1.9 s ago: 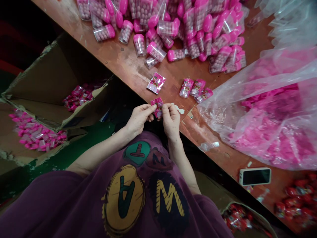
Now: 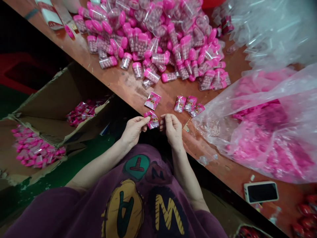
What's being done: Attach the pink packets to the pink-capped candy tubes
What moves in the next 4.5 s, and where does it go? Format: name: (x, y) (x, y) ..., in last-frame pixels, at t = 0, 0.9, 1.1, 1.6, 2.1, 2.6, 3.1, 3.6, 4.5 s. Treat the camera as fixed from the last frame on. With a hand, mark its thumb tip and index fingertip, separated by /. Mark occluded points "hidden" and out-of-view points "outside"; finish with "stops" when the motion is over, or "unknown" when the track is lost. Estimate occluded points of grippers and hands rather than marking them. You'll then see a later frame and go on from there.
pink printed packet: (152, 120) (147, 118) (144, 113) (148, 109) (150, 109) (152, 112) (151, 112) (155, 113) (159, 122)
pink-capped candy tube: (152, 75) (149, 76) (160, 86) (163, 125) (159, 125) (158, 126) (156, 126) (159, 127) (159, 127)
left hand: (152, 117)/(147, 123) (146, 116)/(142, 123) (142, 110)/(139, 118) (149, 107)/(146, 116) (153, 109)/(150, 117) (158, 114)/(153, 123) (159, 117)/(156, 124) (164, 121)/(157, 128) (165, 130)/(160, 137)
right hand: (166, 114)/(160, 118) (150, 79)/(151, 75) (156, 88)/(160, 87) (164, 126)/(163, 123) (159, 127)/(157, 125) (157, 129)/(156, 128) (154, 131)/(153, 128) (157, 132)/(162, 117) (162, 132)/(157, 119)

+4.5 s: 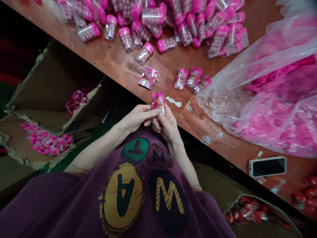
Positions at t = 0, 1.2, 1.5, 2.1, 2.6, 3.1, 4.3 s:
pink printed packet: (158, 102) (175, 97) (183, 90) stops
pink-capped candy tube: (158, 107) (175, 102) (183, 91) stops
pink printed packet: (148, 77) (148, 77) (148, 77) (148, 77) (150, 78) (151, 93) (152, 99)
pink-capped candy tube: (145, 54) (145, 54) (145, 54) (144, 49) (169, 47) (167, 93) (167, 101)
left hand: (164, 109)/(158, 118) (177, 103)/(170, 113) (180, 97)/(181, 101) (148, 93)/(153, 88) (147, 80)/(150, 78) (155, 108)/(157, 102) (158, 98)/(153, 107)
right hand: (159, 111)/(156, 98) (171, 106)/(169, 101) (185, 97)/(200, 91) (141, 35)/(153, 39) (174, 27)/(163, 39) (158, 91)/(166, 85) (155, 101)/(163, 92)

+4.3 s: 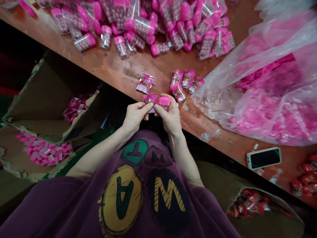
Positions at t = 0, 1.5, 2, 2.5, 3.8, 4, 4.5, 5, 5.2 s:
pink-capped candy tube: (164, 103) (165, 107) (164, 106) (164, 107) (162, 110) (161, 110) (159, 111) (156, 113) (158, 112)
left hand: (156, 102)/(151, 110) (154, 103)/(151, 111) (155, 104)/(151, 112) (151, 103)/(149, 110) (149, 95)/(149, 107) stops
right hand: (153, 104)/(160, 95) (155, 106)/(161, 99) (155, 106)/(161, 98) (155, 106)/(161, 99) (162, 104)/(161, 97) (161, 103)/(160, 97) (159, 104)/(158, 99) stops

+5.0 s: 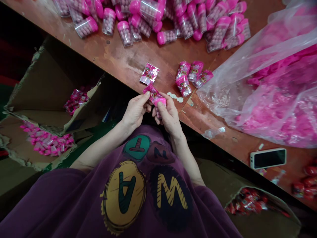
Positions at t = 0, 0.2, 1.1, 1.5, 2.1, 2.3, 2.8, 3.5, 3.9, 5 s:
pink printed packet: (152, 93) (152, 95) (152, 94) (148, 95) (151, 96) (151, 95) (152, 93) (150, 94) (152, 94) (159, 100)
left hand: (153, 88)/(151, 101) (154, 90)/(152, 102) (153, 89)/(151, 103) (149, 88)/(147, 101) (153, 90)/(151, 104) (155, 91)/(152, 105) (160, 98)/(157, 102) (159, 99)/(156, 106) (159, 99)/(157, 107) (166, 107)/(163, 115)
right hand: (160, 100)/(158, 93) (162, 98)/(160, 92) (161, 100)/(159, 92) (163, 102)/(163, 96) (162, 101)/(158, 95) (161, 101)/(157, 95) (159, 107)/(162, 92) (155, 109)/(159, 95) (158, 107)/(156, 94) (157, 112)/(159, 98)

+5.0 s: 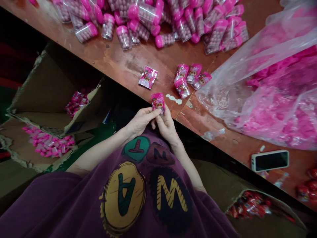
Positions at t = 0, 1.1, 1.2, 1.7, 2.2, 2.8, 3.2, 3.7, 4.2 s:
pink printed packet: (148, 77) (148, 77) (148, 77) (148, 77) (150, 76) (175, 106) (178, 105) (177, 111) (169, 103)
pink-capped candy tube: (165, 40) (165, 40) (165, 40) (161, 49) (173, 86) (191, 100) (193, 106) (192, 111) (188, 120)
right hand: (155, 114)/(158, 100) (181, 70)/(177, 64) (174, 54)/(169, 49) (163, 48)/(162, 47) (163, 82)/(168, 83) (180, 99)/(187, 96) (183, 104)/(188, 102) (182, 111)/(186, 108) (190, 115)/(184, 116)

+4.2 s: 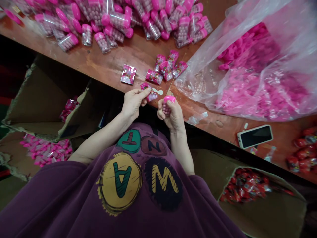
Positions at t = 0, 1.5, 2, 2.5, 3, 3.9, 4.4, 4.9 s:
pink printed packet: (149, 92) (151, 91) (151, 92) (153, 91) (157, 92) (152, 87) stops
pink-capped candy tube: (168, 105) (153, 110) (162, 107) (157, 106) (159, 105) (155, 102) stops
left hand: (153, 85)/(146, 96) (153, 85)/(150, 98) (153, 85)/(150, 99) (156, 87)/(152, 101) (164, 100)/(160, 104) (159, 93)/(155, 101) (159, 93)/(154, 100) (161, 95)/(157, 102)
right hand: (166, 98)/(164, 102) (150, 113)/(150, 106) (164, 102)/(162, 101) (159, 102)/(160, 95) (157, 105)/(162, 94) (156, 105)/(161, 95) (154, 107)/(161, 95) (156, 105)/(160, 95)

